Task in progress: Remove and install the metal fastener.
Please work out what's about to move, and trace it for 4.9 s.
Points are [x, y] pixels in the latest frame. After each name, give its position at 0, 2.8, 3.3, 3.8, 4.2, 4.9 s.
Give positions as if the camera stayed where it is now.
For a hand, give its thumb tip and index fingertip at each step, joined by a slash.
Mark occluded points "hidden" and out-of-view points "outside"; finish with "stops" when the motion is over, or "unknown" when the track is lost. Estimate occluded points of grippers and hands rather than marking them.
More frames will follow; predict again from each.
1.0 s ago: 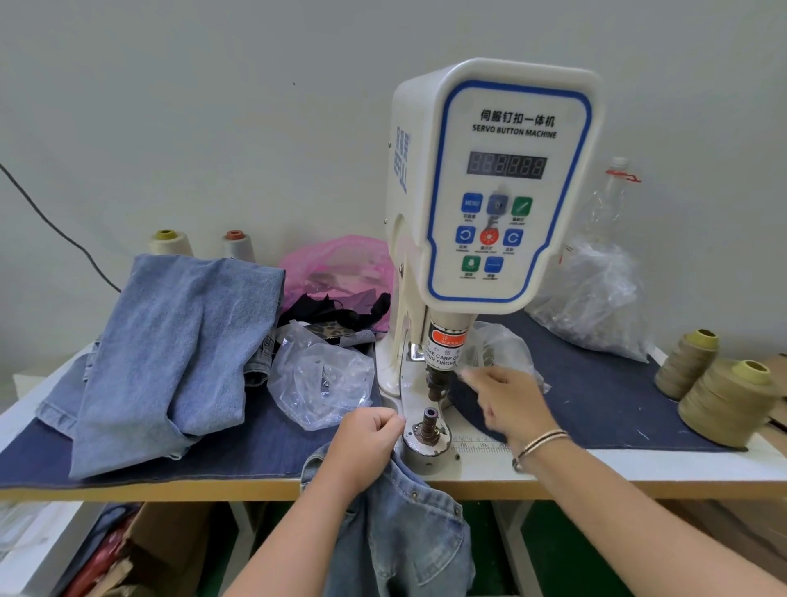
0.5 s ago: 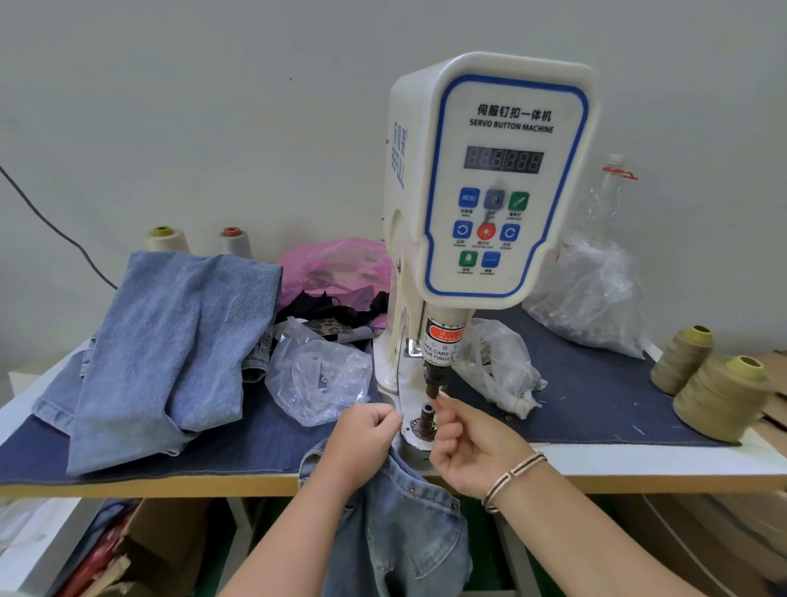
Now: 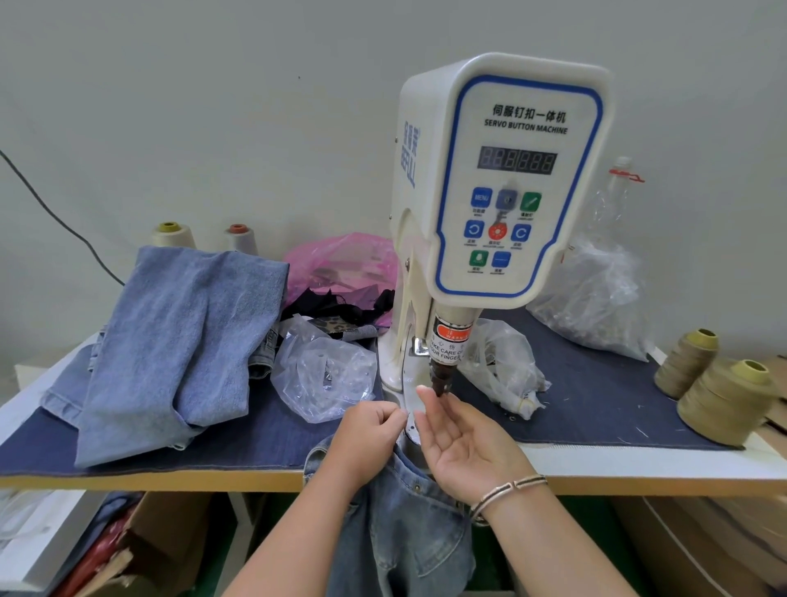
right hand: [435, 392]/[426, 392] [335, 364]/[327, 366] [325, 357]/[345, 376] [394, 430]/[402, 448] [431, 402]/[438, 409] [439, 417]/[435, 415]

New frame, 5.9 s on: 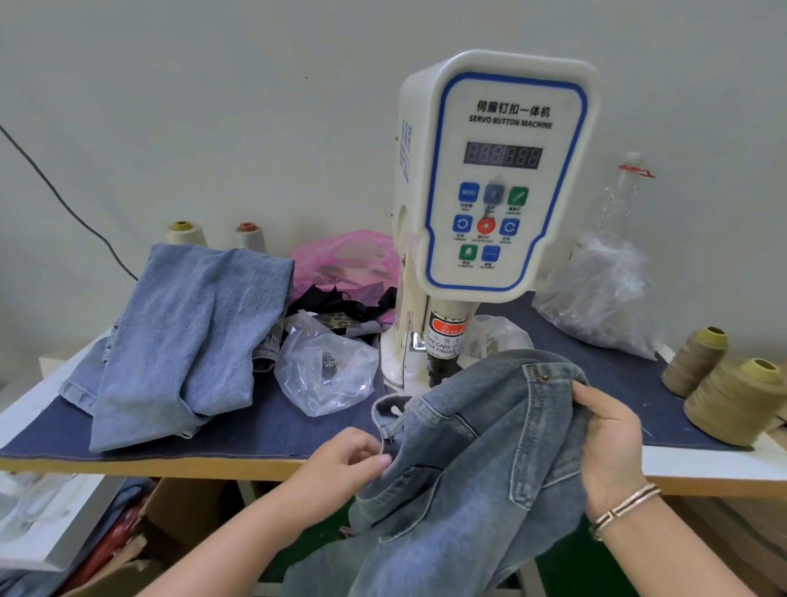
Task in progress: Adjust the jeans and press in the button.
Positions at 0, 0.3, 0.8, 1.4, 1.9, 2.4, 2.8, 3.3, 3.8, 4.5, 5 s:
faded blue jeans: [467, 480] [474, 487] [431, 502] [491, 493] [523, 500] [436, 513] [458, 515] [410, 480] [405, 472] [401, 475] [399, 475]
left hand: [389, 454]/[389, 452] [362, 349]/[375, 371] [405, 335]/[405, 332] [390, 461]/[364, 487] [462, 512]/[442, 510] [454, 398]/[461, 431] [397, 552]/[402, 493] [394, 429]/[395, 426] [375, 397]/[379, 374] [372, 399]/[372, 379] [370, 399]/[372, 380]
right hand: [581, 407]/[536, 373] [550, 392]/[529, 379] [442, 424]/[434, 423] [589, 389]/[550, 369] [568, 404]/[530, 381] [470, 493]/[463, 378] [495, 455]/[464, 453] [438, 372]/[424, 380] [447, 388]/[443, 365] [446, 382]/[446, 376] [445, 381]/[444, 377]

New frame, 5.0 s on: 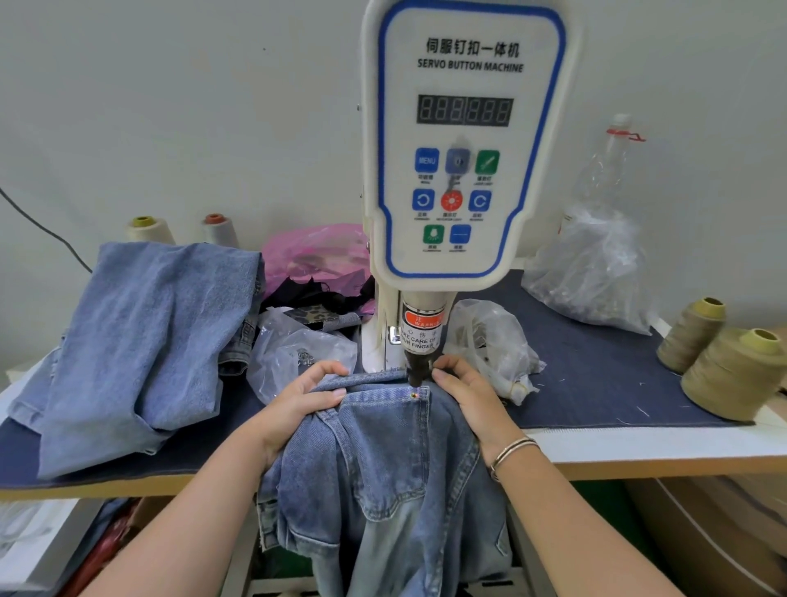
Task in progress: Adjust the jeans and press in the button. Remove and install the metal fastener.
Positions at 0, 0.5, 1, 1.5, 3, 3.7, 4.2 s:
faded blue jeans: [384, 478] [387, 497] [390, 507] [383, 505] [380, 521] [368, 528] [370, 534]
left hand: [347, 399]/[350, 378] [372, 420]/[386, 423] [385, 428]/[402, 433] [383, 426]/[393, 426] [381, 429]/[395, 424] [374, 430]/[381, 437] [369, 435]/[366, 444]
right hand: [430, 373]/[428, 369] [438, 420]/[420, 396] [503, 350]/[490, 356] [489, 358]/[487, 354] [421, 395]/[405, 388] [323, 363]/[316, 353] [327, 359]/[317, 359]

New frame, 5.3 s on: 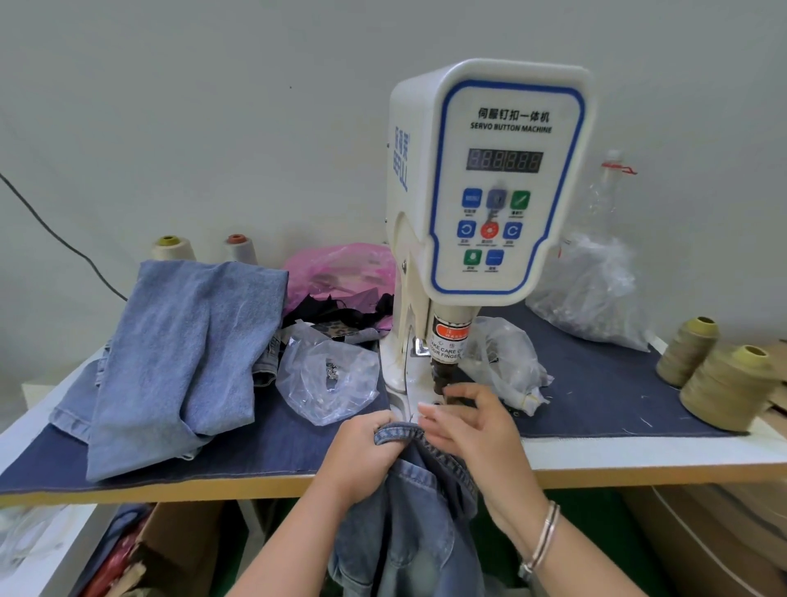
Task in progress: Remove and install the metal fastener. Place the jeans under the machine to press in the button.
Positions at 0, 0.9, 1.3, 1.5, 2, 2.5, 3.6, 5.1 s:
faded blue jeans: [408, 517] [409, 519] [409, 519] [411, 515] [461, 497] [426, 488] [423, 479] [418, 505]
left hand: [406, 436]/[403, 448] [406, 431]/[407, 449] [405, 432]/[408, 447] [436, 440]/[438, 455] [428, 520]/[439, 488] [389, 430]/[390, 431] [413, 405]/[420, 392] [394, 391]/[370, 437]
right hand: [430, 408]/[440, 394] [435, 403]/[437, 408] [443, 411]/[439, 407] [428, 471]/[423, 446] [467, 396]/[446, 412] [450, 429]/[441, 438] [451, 389]/[442, 375] [455, 441]/[449, 442]

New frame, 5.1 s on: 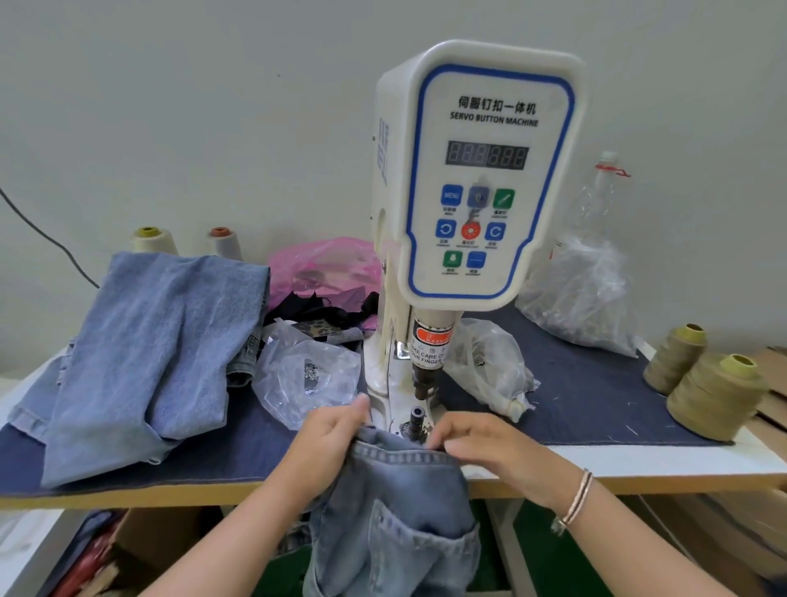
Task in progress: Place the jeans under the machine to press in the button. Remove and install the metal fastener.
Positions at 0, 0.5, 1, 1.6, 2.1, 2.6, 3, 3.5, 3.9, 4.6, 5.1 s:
faded blue jeans: [393, 517] [382, 514] [382, 513] [382, 516] [383, 517] [384, 517] [382, 517] [380, 519] [383, 519] [379, 522] [372, 524]
small metal rivet cap: hidden hidden hidden hidden hidden hidden [449, 381] [423, 398] [428, 394] hidden hidden
left hand: [373, 396]/[348, 443] [343, 401]/[328, 452] [343, 405]/[320, 439] [344, 405]/[324, 440] [346, 403]/[332, 442] [342, 405]/[329, 439] [346, 402]/[332, 436] [340, 404]/[335, 436] [340, 404]/[332, 435] [343, 403]/[338, 440] [338, 411]/[323, 436]
right hand: [435, 450]/[429, 451] [474, 366]/[477, 369] [465, 386]/[476, 368] [482, 368]/[480, 371] [480, 360]/[480, 364] [488, 359]/[482, 373] [448, 385]/[447, 391] [412, 403]/[407, 406] [424, 399]/[411, 404] [327, 363]/[325, 372] [323, 364]/[318, 361]

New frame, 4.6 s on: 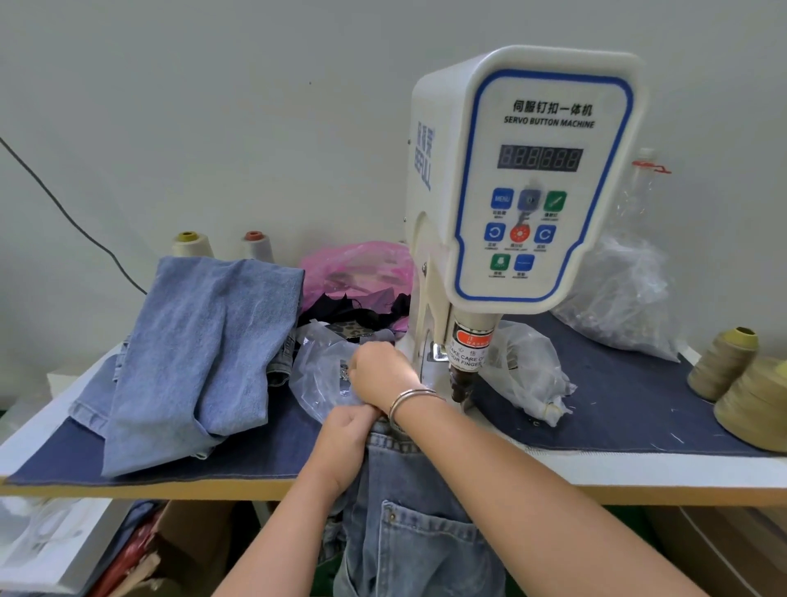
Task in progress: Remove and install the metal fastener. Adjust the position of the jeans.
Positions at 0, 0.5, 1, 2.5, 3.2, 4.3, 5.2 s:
faded blue jeans: [418, 523] [411, 525] [399, 525] [416, 525] [417, 536] [439, 506] [453, 537]
left hand: [380, 404]/[375, 440] [375, 412]/[361, 436] [380, 410]/[365, 441] [381, 406]/[356, 438] [378, 393]/[382, 409] [422, 416]/[425, 426] [468, 437]/[462, 438]
right hand: [361, 364]/[359, 373] [356, 365]/[351, 362] [350, 370]/[350, 370] [464, 440]/[461, 449] [448, 509]/[456, 520] [473, 411]/[478, 403] [443, 458]/[429, 445]

